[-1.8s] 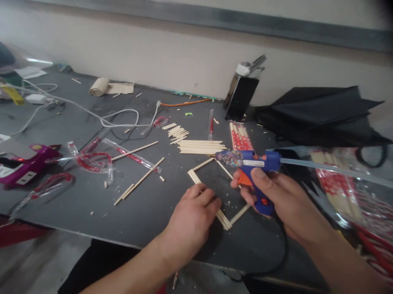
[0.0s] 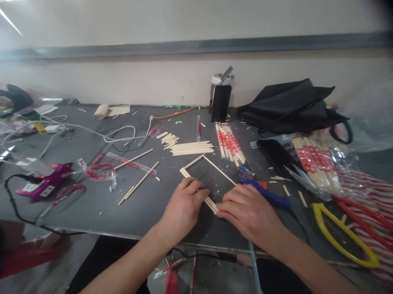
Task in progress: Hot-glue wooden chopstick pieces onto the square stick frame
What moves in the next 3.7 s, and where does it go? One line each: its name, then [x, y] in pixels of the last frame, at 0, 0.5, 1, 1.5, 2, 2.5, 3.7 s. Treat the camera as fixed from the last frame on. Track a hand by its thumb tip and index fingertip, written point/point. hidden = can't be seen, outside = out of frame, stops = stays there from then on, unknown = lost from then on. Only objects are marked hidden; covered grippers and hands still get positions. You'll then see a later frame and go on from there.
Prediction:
square wooden stick frame: [209, 183] [204, 185] [205, 188] [196, 192] [203, 208] [200, 204] [199, 203]
left hand: [204, 197]/[213, 194] [198, 197]/[208, 196] [196, 199]/[203, 193] [182, 197]/[177, 198] [181, 193]/[187, 193] [172, 187]/[172, 182] [167, 187]/[168, 194]
right hand: [218, 209]/[220, 213] [208, 211]/[209, 210] [229, 202]/[224, 198] [202, 219]/[206, 226] [230, 175]/[225, 171] [228, 184]/[224, 187] [222, 183]/[223, 192]

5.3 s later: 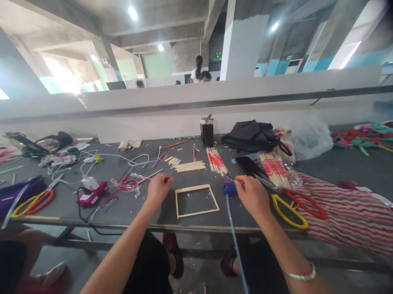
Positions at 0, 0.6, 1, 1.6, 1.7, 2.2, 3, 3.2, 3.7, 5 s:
single wooden chopstick piece: hidden hidden [193, 156] [197, 189] [195, 189] [195, 188] [193, 192] [193, 192] [194, 191] [194, 200]
left hand: [172, 179]/[172, 182] [197, 172]/[196, 166] [195, 160]/[196, 161] [192, 188]/[195, 192] [191, 190]/[194, 194] [192, 189]/[195, 191] [173, 197]/[178, 199] [174, 196]/[179, 199] [175, 194]/[179, 198] [207, 195]/[211, 201]
right hand: [237, 180]/[236, 180] [239, 183]/[239, 181] [281, 194]/[281, 184] [269, 187]/[270, 183] [245, 183]/[242, 179] [214, 186]/[212, 187] [210, 188]/[209, 190] [210, 188]/[210, 189] [213, 186]/[209, 181] [218, 191]/[214, 186]

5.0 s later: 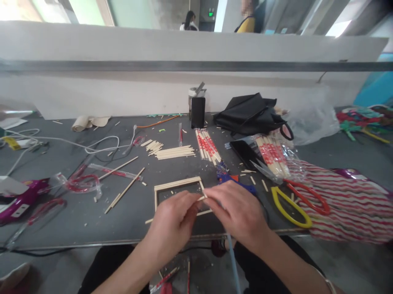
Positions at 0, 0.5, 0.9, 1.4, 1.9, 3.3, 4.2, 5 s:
yellow and red scissors: [287, 190] [285, 189] [284, 188] [221, 213] [220, 216] [220, 214] [220, 215] [217, 211]
left hand: [198, 202]/[203, 208] [197, 193]/[204, 200] [197, 193]/[202, 202] [195, 203]/[204, 208] [198, 203]/[209, 210] [199, 207]/[206, 218] [200, 204]/[210, 209] [197, 196]/[203, 202]

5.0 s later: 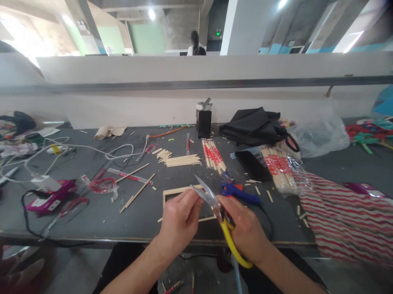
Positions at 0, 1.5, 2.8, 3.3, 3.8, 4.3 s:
yellow and red scissors: [222, 219] [225, 220] [277, 200] [280, 201] stops
single wooden chopstick piece: [184, 209] hidden [187, 194] stops
left hand: [201, 199]/[207, 205] [200, 202]/[208, 204] [198, 196]/[202, 199] [200, 195]/[202, 198] [199, 194]/[201, 197] [200, 191]/[200, 194]
right hand: [225, 214]/[213, 200] [223, 213]/[213, 200] [273, 204]/[272, 193] unknown

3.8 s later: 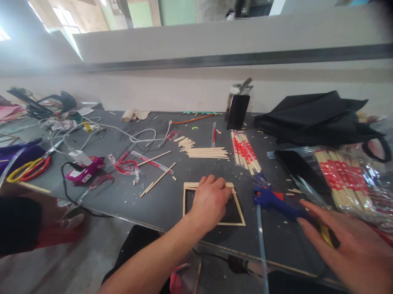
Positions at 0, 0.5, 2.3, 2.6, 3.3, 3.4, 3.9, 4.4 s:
blue hot glue gun: [269, 199] [269, 199] [273, 208] [273, 210] [270, 209] [276, 212] stops
bundle of wooden chopstick pieces: hidden hidden [212, 152] [204, 149] [174, 135] [172, 153] [174, 160] [200, 188]
left hand: [224, 194]/[225, 197] [226, 190]/[225, 194] [213, 161]/[212, 153] unknown

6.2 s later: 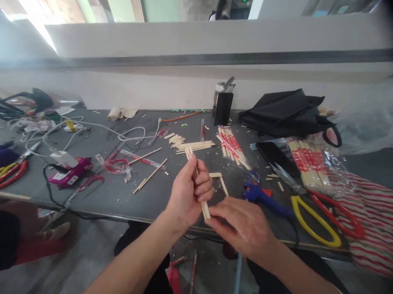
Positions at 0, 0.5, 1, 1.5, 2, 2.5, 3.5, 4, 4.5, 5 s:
yellow and red scissors: [310, 202] [310, 202] [310, 202] [310, 202] [309, 202] [347, 212] [269, 222] [287, 235] outside outside
bundle of wooden chopstick pieces: [198, 183] [198, 183] [196, 182] [198, 182] [209, 188] [229, 195] [233, 199] [245, 210] outside outside
left hand: [196, 155]/[202, 169] [196, 156]/[202, 170] [193, 152]/[196, 170] [196, 152]/[199, 172] [219, 164]/[213, 189] [246, 188]/[229, 210] [247, 203]/[245, 215] [263, 217]/[261, 237] outside outside
right hand: [208, 218]/[209, 218] [209, 217]/[208, 219] [207, 217]/[207, 217] [207, 215]/[209, 218] [306, 202]/[308, 187] [319, 201]/[312, 186] [270, 226]/[251, 196] [279, 234]/[261, 205] outside outside

